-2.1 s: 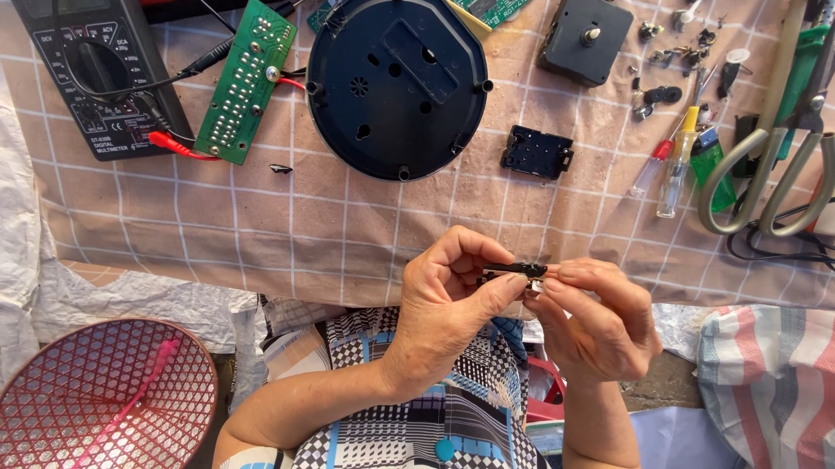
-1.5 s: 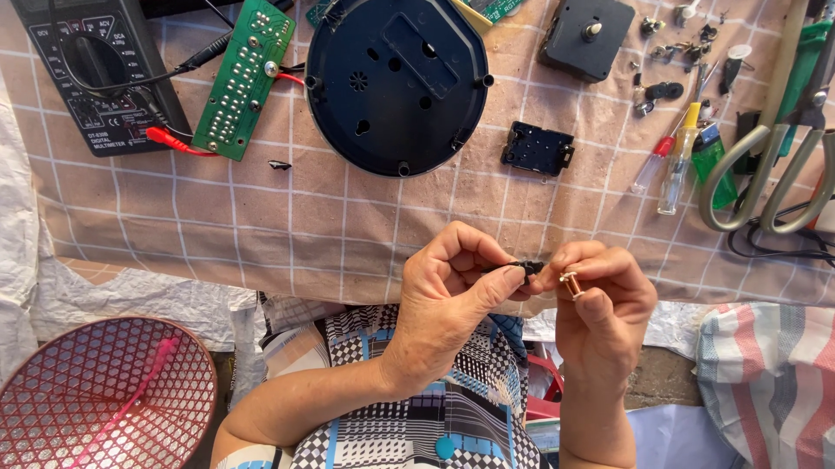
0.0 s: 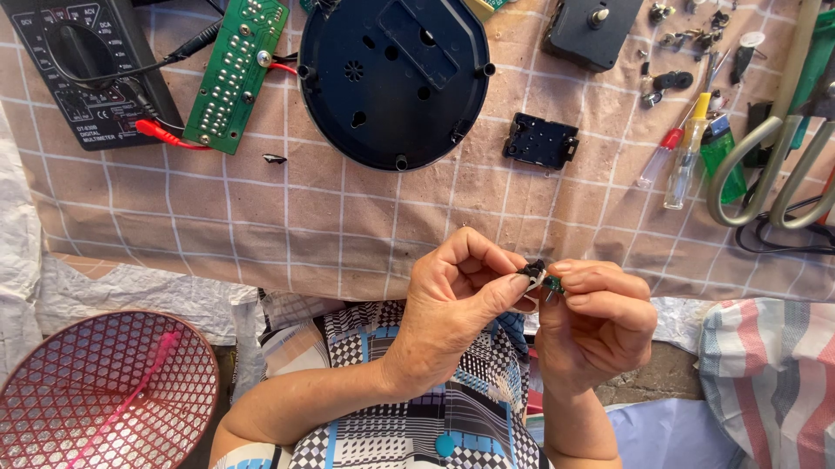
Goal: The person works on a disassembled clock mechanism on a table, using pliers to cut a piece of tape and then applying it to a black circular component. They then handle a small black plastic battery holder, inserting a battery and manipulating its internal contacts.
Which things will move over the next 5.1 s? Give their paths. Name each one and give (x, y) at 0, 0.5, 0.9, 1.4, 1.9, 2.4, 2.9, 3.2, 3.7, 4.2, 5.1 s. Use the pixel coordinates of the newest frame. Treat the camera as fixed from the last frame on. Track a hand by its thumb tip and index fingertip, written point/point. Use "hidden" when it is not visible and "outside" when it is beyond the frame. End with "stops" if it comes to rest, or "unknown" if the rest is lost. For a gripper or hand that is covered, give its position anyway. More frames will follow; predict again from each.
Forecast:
thin black notched plastic plate: (531, 271) (531, 280) (531, 280) (529, 275) (526, 279) (524, 281) (519, 282) (519, 284) (516, 284) (514, 277) (510, 288)
copper coil with tiny green circuit board: (553, 285) (558, 277) (550, 276) (545, 272) (539, 275) (535, 280) (532, 282) (532, 283) (529, 284) (524, 283) (531, 283)
left hand: (520, 287)/(512, 272) (522, 287)/(517, 273) (521, 286)/(519, 270) (522, 287)/(527, 252) (523, 289)/(527, 259) (522, 291)/(524, 265) (520, 293)/(529, 249) (522, 293)/(534, 265) (520, 293)/(531, 265) stops
right hand: (545, 294)/(588, 306) (549, 289)/(592, 295) (538, 285)/(570, 299) (539, 279)/(564, 294) (527, 284)/(543, 297) (525, 289)/(539, 301) (524, 295)/(535, 306) (524, 303)/(532, 311) (515, 305)/(522, 310) (523, 292)/(537, 309) (524, 284)/(546, 302)

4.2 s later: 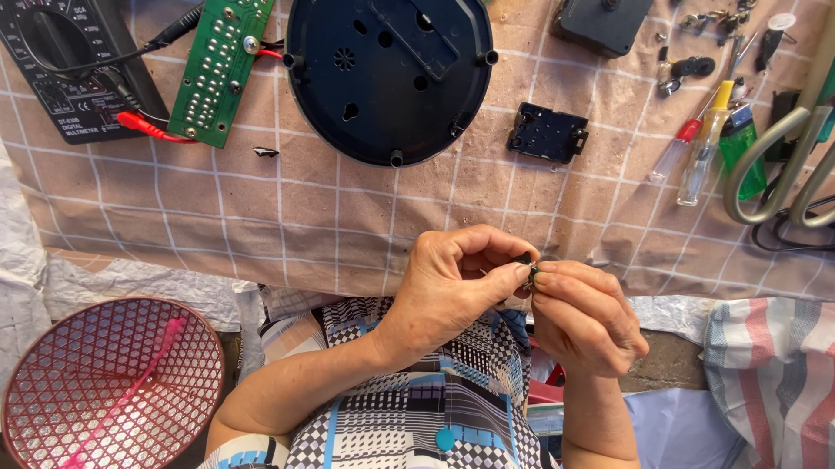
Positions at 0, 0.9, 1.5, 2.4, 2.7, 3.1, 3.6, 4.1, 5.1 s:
thin black notched plastic plate: (521, 270) (516, 281) (513, 308) (544, 259) (541, 254) (581, 163) (566, 133) (562, 128) (552, 140)
left hand: (524, 277)/(537, 262) (524, 274)/(532, 258) (528, 289)/(536, 275) (531, 277)/(543, 245) (531, 274)/(541, 239) (515, 220)/(523, 193) (500, 187)/(536, 140) (496, 179)/(536, 143) (498, 187)/(522, 162)
right hand: (530, 285)/(543, 303) (530, 275)/(554, 296) (536, 286)/(542, 306) (560, 271)/(562, 269) (561, 264)/(562, 262) (606, 165)/(614, 170) (597, 132)/(603, 124) (596, 132)/(605, 127) (576, 144)/(584, 139)

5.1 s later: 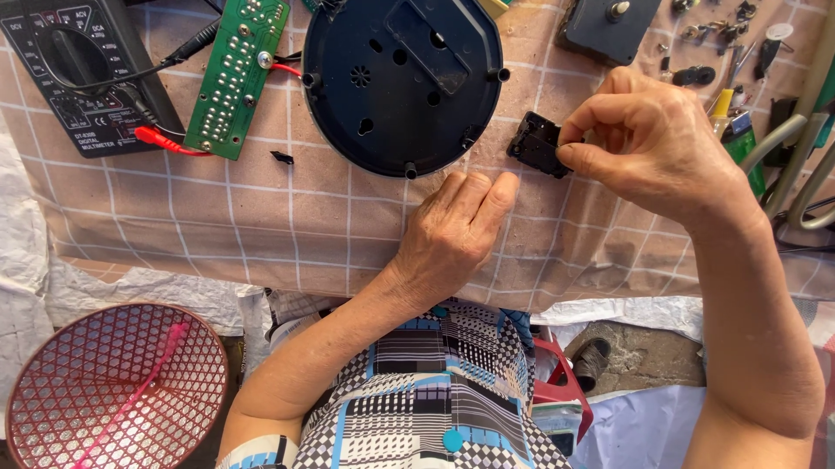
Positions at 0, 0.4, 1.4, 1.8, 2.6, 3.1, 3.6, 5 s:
black rectangular plastic housing: (540, 145) (540, 145) (542, 145) (543, 146) (541, 149) (552, 150) (556, 161) (554, 191)
thin black notched plastic plate: (541, 151) (545, 155) (547, 152) (552, 153) (561, 146) (557, 152) (657, 196) (581, 193)
left hand: (492, 197)/(513, 172) (492, 201)/(510, 168) (486, 187)/(517, 153) (487, 188)/(516, 154) (490, 181)/(501, 132) (480, 179)/(507, 138) (503, 172)/(527, 119) (529, 227)/(539, 181)
right hand: (565, 154)/(572, 150) (566, 159)/(575, 156) (567, 153)/(575, 150) (572, 145)/(582, 143) (581, 152)/(590, 144) (574, 149)/(583, 146) (676, 206)/(681, 192) (594, 208)/(602, 204)

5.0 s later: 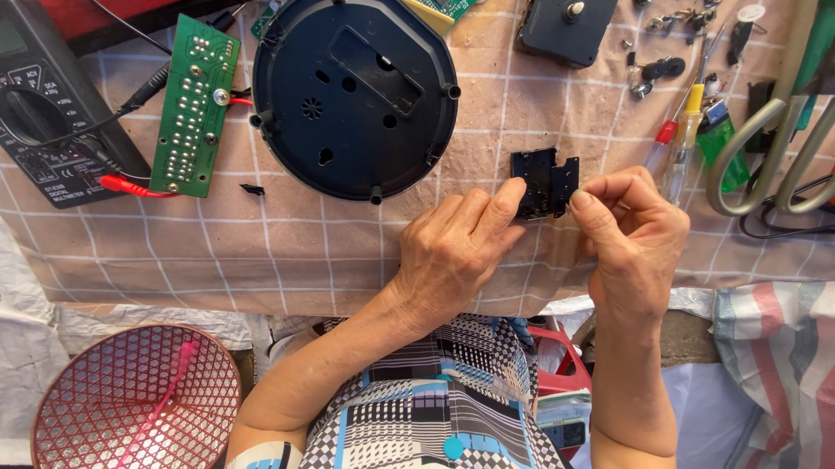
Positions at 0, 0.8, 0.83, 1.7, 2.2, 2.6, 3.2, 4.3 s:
thin black notched plastic plate: (564, 185) (551, 183) (551, 183) (540, 178) (533, 178) (529, 178) (530, 170) (536, 171)
left hand: (513, 222)/(518, 177) (504, 215)/(511, 157) (504, 215)/(511, 158) (504, 212)/(508, 159) (506, 210)/(511, 158) (507, 199)/(520, 168) (490, 202)/(533, 176) (524, 202)/(531, 182)
right hand: (578, 199)/(586, 195) (560, 198)/(566, 199) (558, 198)/(564, 198) (545, 193)/(548, 197) (545, 187)/(549, 187) (545, 185)/(546, 183) (561, 188)/(557, 187) (564, 188)/(559, 193)

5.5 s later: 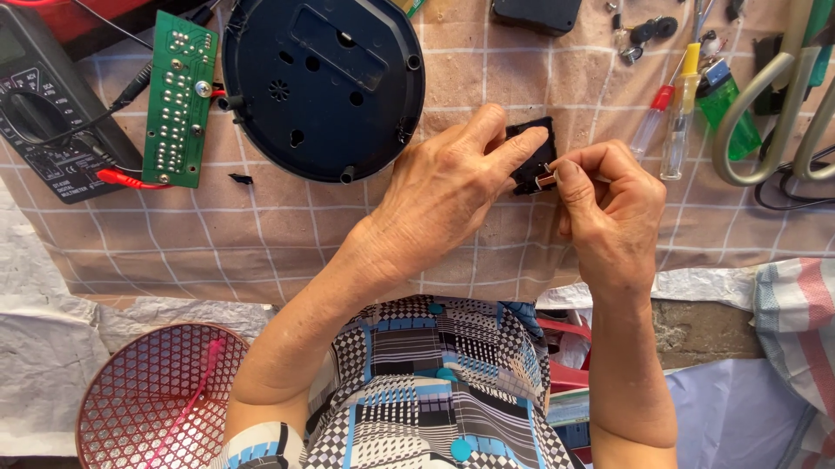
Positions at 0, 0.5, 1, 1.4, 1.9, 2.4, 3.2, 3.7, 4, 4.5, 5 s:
black rectangular plastic housing: (531, 155) (532, 160) (534, 162) (535, 163) (535, 163) (534, 163) (537, 165) (514, 171) (527, 160) (529, 156) (525, 163)
thin black notched plastic plate: hidden hidden hidden hidden hidden hidden (605, 145) (593, 163) (585, 164) stops
left hand: (502, 170)/(535, 130) (501, 177)/(520, 152) (502, 174)/(517, 159) (505, 165)/(519, 162) (502, 167)/(515, 161) (502, 165)/(528, 141) (525, 210)/(561, 109) (494, 181)/(506, 180) (509, 179)/(500, 187) (515, 170)/(502, 179) (515, 175)/(509, 184)
right hand: (557, 168)/(559, 172) (557, 168)/(560, 173) (561, 174)/(572, 165) (554, 185)/(557, 167) (556, 183)/(560, 180) (570, 182)/(574, 174) (604, 168)/(619, 151) (599, 183)/(615, 168) (593, 186)/(608, 170) (591, 182)/(607, 168) (587, 183)/(603, 169)

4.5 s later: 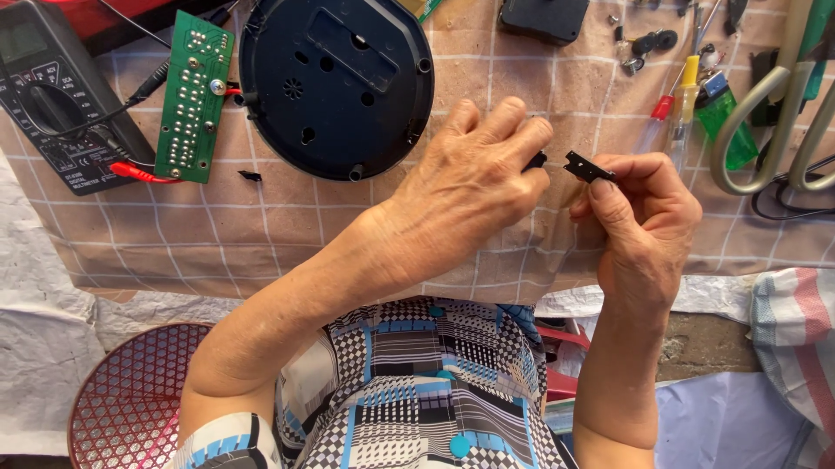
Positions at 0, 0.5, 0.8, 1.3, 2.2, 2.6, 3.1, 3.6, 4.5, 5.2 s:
black rectangular plastic housing: (536, 160) (532, 167) (529, 171) (524, 179) (517, 188) (517, 188) (517, 188) (517, 188) (521, 191) (513, 194)
thin black notched plastic plate: (588, 168) (585, 170) (585, 171) (585, 171) (570, 184) (563, 183) (555, 187) (553, 189) (549, 186) (517, 199)
copper coil with tiny green circuit board: hidden hidden hidden hidden (502, 206) (492, 200) (480, 192) (515, 176) (525, 174) (521, 172)
left hand: (522, 174)/(510, 182) (521, 179)/(516, 187) (518, 184)/(519, 185) (501, 178)/(495, 192) (495, 200)/(495, 196) (491, 181)/(499, 181) (456, 192)/(479, 175) (495, 175)/(504, 169) (509, 177)/(533, 135) (501, 167)/(515, 158)
right hand: (596, 186)/(611, 173) (592, 187)/(607, 174) (592, 189)/(608, 176) (590, 187)/(606, 174) (585, 191)/(594, 164) (582, 186)/(603, 163) (575, 191)/(595, 172) (572, 191)/(594, 166) (569, 184)/(585, 167) (532, 184)/(546, 166)

